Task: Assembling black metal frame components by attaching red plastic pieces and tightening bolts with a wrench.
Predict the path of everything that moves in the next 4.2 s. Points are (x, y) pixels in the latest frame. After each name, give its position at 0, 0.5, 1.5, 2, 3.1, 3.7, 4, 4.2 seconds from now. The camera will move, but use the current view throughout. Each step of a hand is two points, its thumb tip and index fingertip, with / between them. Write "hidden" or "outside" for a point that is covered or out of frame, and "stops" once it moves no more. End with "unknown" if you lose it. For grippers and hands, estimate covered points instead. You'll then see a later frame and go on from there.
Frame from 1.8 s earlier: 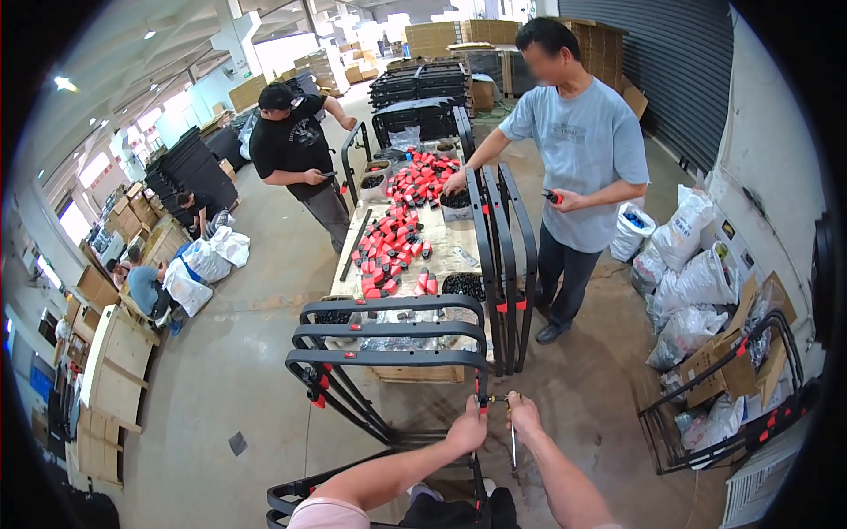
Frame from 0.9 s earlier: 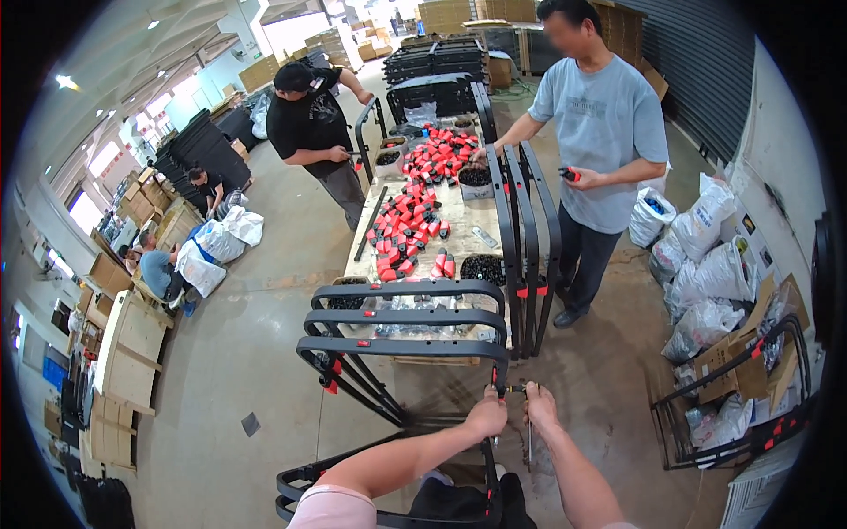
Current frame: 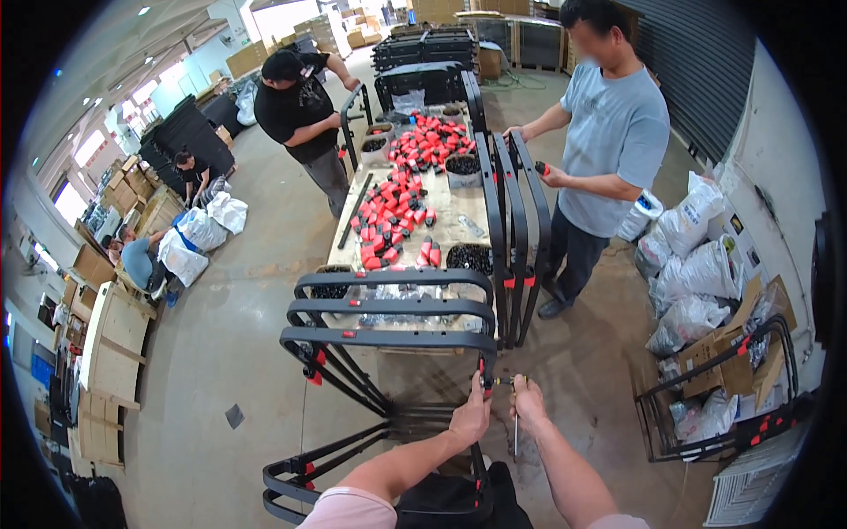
silver combination wrench: (478, 386) (478, 405) (482, 381) (491, 405) (479, 392) stops
left hand: (491, 403)/(473, 375) (490, 392)/(478, 378) (493, 402)/(475, 374) (502, 388)/(501, 394) (483, 402)/(475, 380) (484, 396)/(467, 377) stops

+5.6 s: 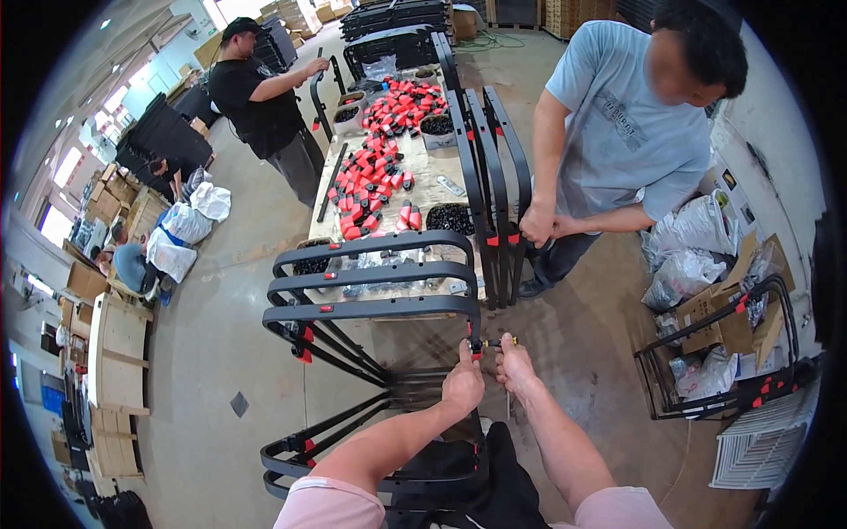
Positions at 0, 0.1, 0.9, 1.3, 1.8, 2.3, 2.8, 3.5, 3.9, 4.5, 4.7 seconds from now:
silver combination wrench: (467, 354) (469, 353) (469, 351) (403, 322) (405, 286) stops
black and yellow T-handle driver: (503, 357) (505, 357) (508, 353) (508, 359) (469, 373) (503, 368) (479, 371) (498, 377) (510, 382) (496, 383) (498, 382)
left hand: (477, 364)/(461, 341) (478, 364)/(462, 341) (473, 362)/(456, 340) (416, 324)/(408, 310) (420, 289)/(419, 278) (427, 283)/(422, 281) (428, 288)/(422, 287) (432, 285)/(425, 285) stops
right hand: (507, 333)/(497, 350) (508, 332)/(498, 349) (508, 329)/(499, 346) (512, 339)/(507, 353) (465, 347)/(483, 341) (474, 343)/(488, 340) (471, 348)/(475, 353) (474, 354)/(484, 366) (485, 358)/(489, 368) (491, 337)/(481, 356) (492, 334)/(483, 356)

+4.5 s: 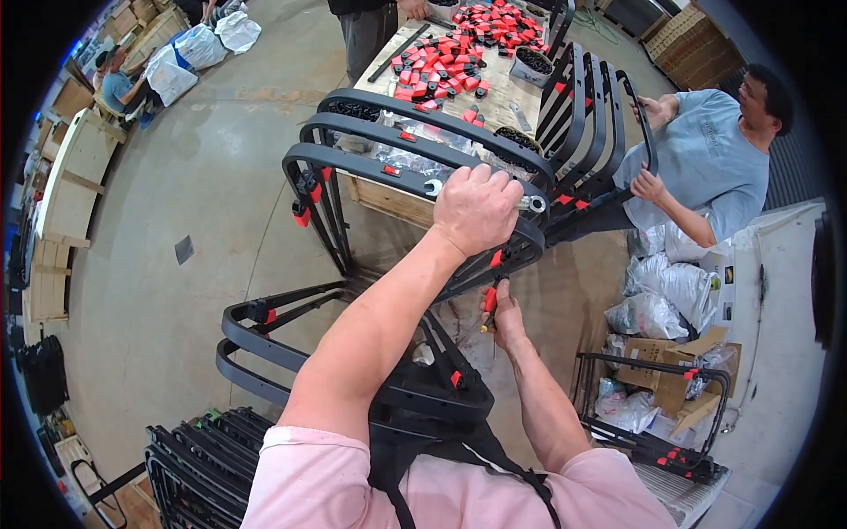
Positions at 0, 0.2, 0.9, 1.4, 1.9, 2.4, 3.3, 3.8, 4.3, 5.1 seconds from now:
silver combination wrench: (484, 196) (486, 195) (484, 195) (483, 195) (483, 199) (482, 196) (435, 330) (438, 311) (447, 324) (455, 327)
black and yellow T-handle driver: (488, 325) (491, 325) (522, 320) (517, 332) (507, 319) (506, 359) (527, 309) (510, 327) (513, 328) (510, 316)
black metal frame with red clips: (377, 390) (377, 390) (377, 390) (377, 390) (377, 390) (377, 390) (408, 237) (406, 224) stops
left hand: (511, 205)/(506, 202) (513, 204)/(506, 201) (512, 203)/(506, 201) (509, 203)/(505, 201) (510, 207)/(505, 201) (503, 202)/(506, 192) (434, 348)/(424, 321) (454, 313)/(447, 296) (469, 314)/(464, 299) (474, 315)/(469, 292)
right hand: (505, 279)/(483, 292) (507, 277)/(485, 293) (498, 280)/(495, 295) (483, 297)/(504, 295) (478, 285)/(509, 273) (495, 363)/(496, 344) (506, 316)/(517, 276) (509, 336)/(511, 322) (507, 333)/(510, 319) (508, 319)/(513, 305)

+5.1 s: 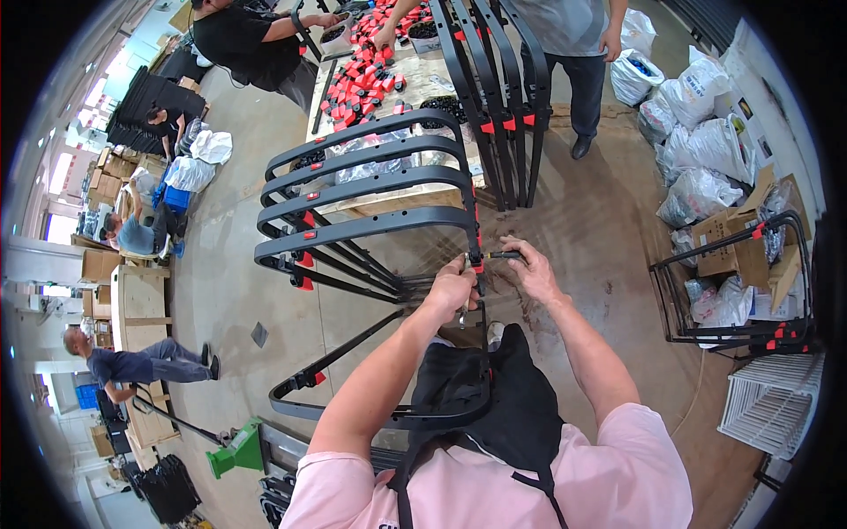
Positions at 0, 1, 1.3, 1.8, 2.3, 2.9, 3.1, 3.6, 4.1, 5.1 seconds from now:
silver combination wrench: (464, 291) (464, 271) (461, 272) (457, 275) (465, 268) (481, 266) (479, 270) (466, 265) (458, 265) (440, 287)
black and yellow T-handle driver: (510, 257) (506, 269) (506, 257) (503, 256) (501, 262) (517, 270) (517, 272) (507, 270) stops
right hand: (510, 260)/(506, 245) (508, 252)/(505, 257) (501, 257)/(503, 248) (498, 252)/(499, 250) (492, 254)/(493, 247) (516, 248)/(516, 252) (513, 249)/(514, 251) (503, 253)/(506, 259) stops

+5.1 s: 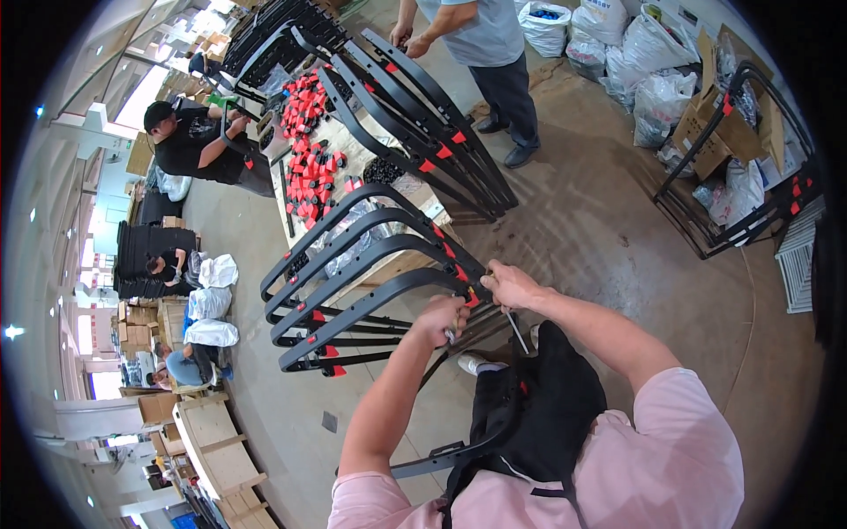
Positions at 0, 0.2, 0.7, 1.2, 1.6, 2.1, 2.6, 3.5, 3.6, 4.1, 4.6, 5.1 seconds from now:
silver combination wrench: (449, 331) (457, 311) (456, 320) (459, 312) (456, 330) (464, 333) (468, 331) (437, 312) (434, 313) (348, 310) (355, 303) (355, 300)
black and yellow T-handle driver: (498, 292) (500, 292) (500, 294) (499, 293) (499, 294) (499, 296) (499, 296) (498, 285) (497, 286) (516, 305) (512, 318) (507, 311)
left hand: (463, 297)/(468, 304) (473, 308)/(449, 291) (471, 305)/(470, 313) (472, 308)/(445, 293) (472, 306)/(470, 308) (473, 314)/(450, 302) (476, 314)/(449, 300) (449, 313)/(448, 313) (444, 315)/(441, 311) (368, 290)/(358, 288) (371, 284)/(363, 287) (375, 283)/(366, 288)
right hand: (484, 279)/(493, 281) (484, 279)/(495, 281) (483, 278)/(494, 280) (481, 279)/(493, 282) (482, 279)/(493, 279) (482, 279)/(492, 281) (482, 278)/(493, 280) (487, 274)/(490, 278) (486, 274)/(489, 277) (501, 292)/(508, 289) (468, 293)/(489, 279) (478, 283)/(494, 273)

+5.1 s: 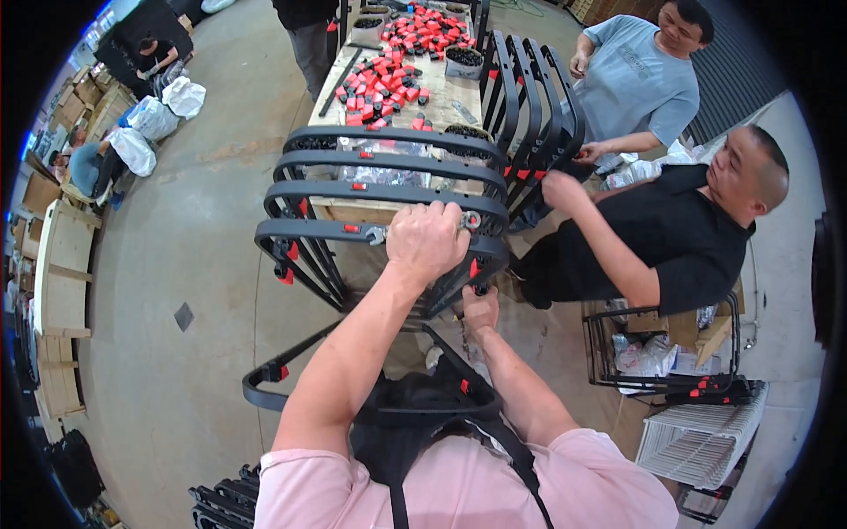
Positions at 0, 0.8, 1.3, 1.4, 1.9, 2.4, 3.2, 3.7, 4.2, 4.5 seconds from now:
silver combination wrench: (423, 227) (432, 230) (434, 230) (432, 230) (429, 229) (397, 199) (346, 314) (417, 326) (438, 346) (450, 345)
black and yellow T-handle driver: (474, 325) (509, 329) (516, 329) (516, 329) (512, 315) (511, 360) (503, 347) (507, 343) (503, 326) (503, 323)
black metal frame with red clips: (381, 234) (383, 233) (384, 235) (383, 235) (382, 233) (406, 234) stops
black metal frame with red clips: (375, 415) (375, 415) (375, 415) (375, 415) (375, 415) (375, 415) (386, 293) (383, 271) stops
left hand: (459, 229)/(448, 226) (467, 230)/(456, 227) (465, 231)/(455, 228) (465, 232)/(455, 228) (466, 230)/(454, 226) (434, 196)/(414, 187) (384, 314)/(382, 284) (426, 335)/(418, 316) (449, 326)/(454, 320) (460, 329)/(458, 315)
right hand: (469, 287)/(482, 288) (481, 299)/(490, 317) (477, 310)/(490, 313) (475, 309)/(491, 310) (464, 296)/(484, 299) (506, 356)/(510, 344) (501, 346)/(502, 348) (508, 342)/(505, 338) (501, 326)/(498, 321) (501, 324)/(498, 319)

